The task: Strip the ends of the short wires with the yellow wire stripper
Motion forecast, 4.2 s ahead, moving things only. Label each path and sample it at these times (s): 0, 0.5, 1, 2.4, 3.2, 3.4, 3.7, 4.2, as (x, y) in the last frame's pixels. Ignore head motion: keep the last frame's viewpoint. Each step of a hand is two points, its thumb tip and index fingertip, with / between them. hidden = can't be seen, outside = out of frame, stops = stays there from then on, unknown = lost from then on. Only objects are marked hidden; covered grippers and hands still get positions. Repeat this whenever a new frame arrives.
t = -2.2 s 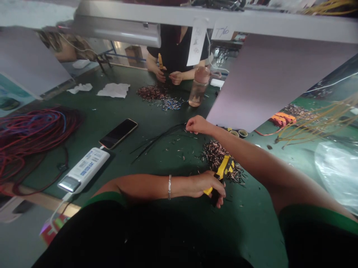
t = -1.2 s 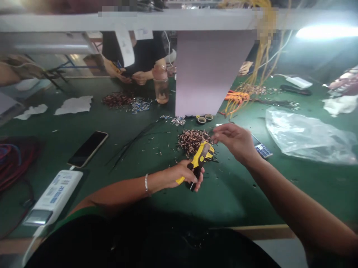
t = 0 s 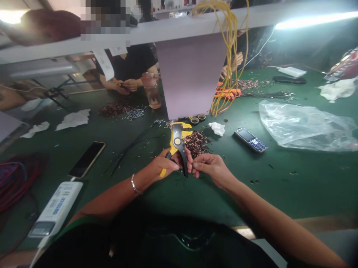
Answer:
yellow and black wire stripper: (177, 145) (182, 151) (190, 157) (191, 157) (190, 155) (191, 156) (193, 158) (196, 158)
short thin black wire: (192, 164) (200, 157) (200, 157) hidden hidden hidden hidden hidden
left hand: (178, 169)/(188, 154) (183, 175)/(194, 158) (189, 182)/(196, 169) (188, 173)/(189, 170) (190, 175)/(190, 168) (188, 172)/(188, 168) (185, 169)/(189, 159) (188, 173)/(192, 157)
right hand: (193, 165)/(194, 167) (203, 157)/(204, 159) (202, 157)/(203, 165) (200, 162)/(200, 166) (199, 161)/(201, 162) (198, 163)/(200, 163) (197, 162)/(197, 159) (197, 161)/(198, 160)

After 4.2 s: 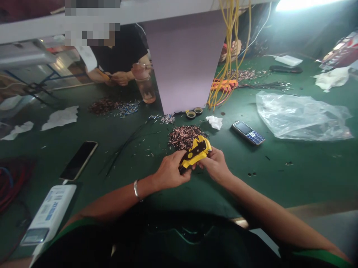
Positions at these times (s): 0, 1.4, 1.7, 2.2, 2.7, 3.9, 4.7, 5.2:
yellow and black wire stripper: (193, 155) (184, 146) (185, 146) (188, 151) (190, 152) (192, 155) (180, 142) (176, 139)
short thin black wire: hidden (199, 153) (198, 153) (198, 153) (198, 153) hidden (194, 156) (191, 160)
left hand: (186, 170)/(189, 154) (182, 172)/(187, 158) (178, 172)/(190, 156) (183, 177)/(193, 159) (184, 177)/(191, 163) (184, 168)/(186, 162) (181, 165)/(185, 151) (178, 162)/(185, 150)
right hand: (194, 158)/(195, 157) (200, 153)/(202, 155) (201, 153)/(202, 155) (200, 154)/(203, 157) (199, 156)/(202, 158) (200, 158)/(202, 160) (198, 159)/(199, 161) (196, 164)/(196, 167)

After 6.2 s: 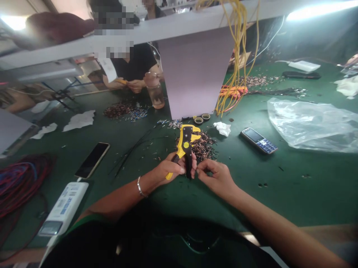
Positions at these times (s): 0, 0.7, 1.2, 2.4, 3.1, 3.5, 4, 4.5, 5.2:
short thin black wire: (197, 171) (195, 166) (196, 164) (192, 167) (192, 169) (199, 160) (197, 156) (199, 161) hidden
left hand: (183, 173)/(194, 158) (186, 171)/(191, 158) (184, 160)/(179, 146) (189, 170)/(194, 174) (189, 171)/(189, 178) (191, 171)/(195, 174) (193, 162)/(192, 165) (194, 168)/(192, 172) (151, 140)/(155, 142)
right hand: (201, 171)/(200, 176) (199, 167)/(197, 172) (200, 165)/(198, 169) (196, 170)/(191, 173) (194, 172)/(193, 176) (204, 157)/(203, 160) (203, 153)/(204, 157) (202, 155)/(204, 160) (205, 154)/(206, 156)

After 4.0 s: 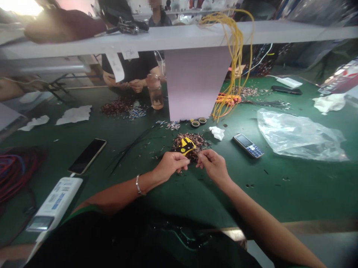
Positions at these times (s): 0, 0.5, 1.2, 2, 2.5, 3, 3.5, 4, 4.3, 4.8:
short thin black wire: (194, 157) (195, 162) hidden hidden hidden hidden (196, 166) (193, 178) (191, 172) (189, 170)
left hand: (190, 162)/(189, 165) (190, 168)/(188, 172) (150, 140)/(153, 142) (162, 134)/(167, 135) (174, 151)/(175, 155) (171, 157)/(172, 161) (188, 169)/(186, 172) (182, 177)/(178, 180) (181, 171)/(177, 174) (176, 171)/(175, 174)
right hand: (199, 155)/(200, 158) (198, 156)/(199, 161) (201, 156)/(201, 158) (191, 150)/(191, 138) (203, 158)/(199, 159) (221, 163)/(217, 162) (204, 172)/(197, 167) (202, 182)/(193, 179) (200, 177)/(192, 174) (198, 175)/(190, 172)

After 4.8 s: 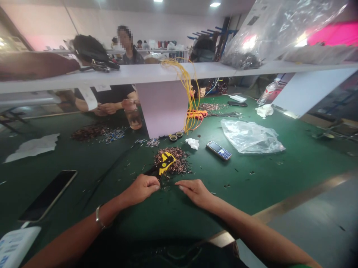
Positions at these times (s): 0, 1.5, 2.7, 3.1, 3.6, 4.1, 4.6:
yellow and black wire stripper: (163, 165) (163, 165) (163, 165) (163, 166) (162, 164) (170, 177) (170, 176)
short thin black wire: (172, 185) (181, 181) (233, 150) (219, 164) (196, 163) (195, 174) (192, 189)
left hand: (159, 188)/(158, 192) (161, 185)/(158, 189) (157, 174)/(159, 167) (164, 176)/(162, 161) (160, 174)/(160, 158) (168, 187)/(167, 169) (167, 191)/(168, 167)
right hand: (181, 187)/(174, 186) (187, 181)/(181, 183) (237, 147)/(233, 146) (218, 147)/(216, 146) (200, 158)/(197, 159) (188, 162)/(184, 165) (178, 166)/(179, 166)

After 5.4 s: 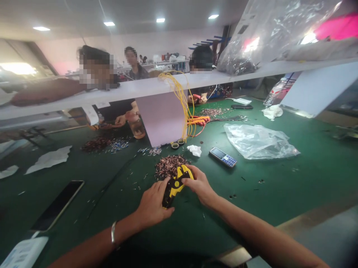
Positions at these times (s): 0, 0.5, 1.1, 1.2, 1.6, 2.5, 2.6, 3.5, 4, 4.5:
yellow and black wire stripper: (175, 186) (174, 185) (174, 185) (174, 185) (174, 185) (159, 171) (157, 171) (157, 171) (156, 175) (158, 177)
short thin black wire: (200, 202) (202, 201) (206, 202) (206, 202) (205, 202) hidden hidden hidden (201, 175) (206, 177)
left hand: (170, 208)/(171, 179) (164, 208)/(169, 180) (168, 210)/(170, 179) (170, 210)/(170, 178) (168, 210)/(170, 178) (152, 198)/(166, 181) (151, 195)/(165, 180) (148, 195)/(165, 181) (151, 205)/(164, 184) (153, 207)/(165, 185)
right hand: (182, 181)/(182, 169) (180, 180)/(180, 168) (182, 180)/(179, 168) (182, 180)/(179, 168) (182, 180)/(179, 169) (188, 172)/(183, 166) (188, 174)/(182, 168) stops

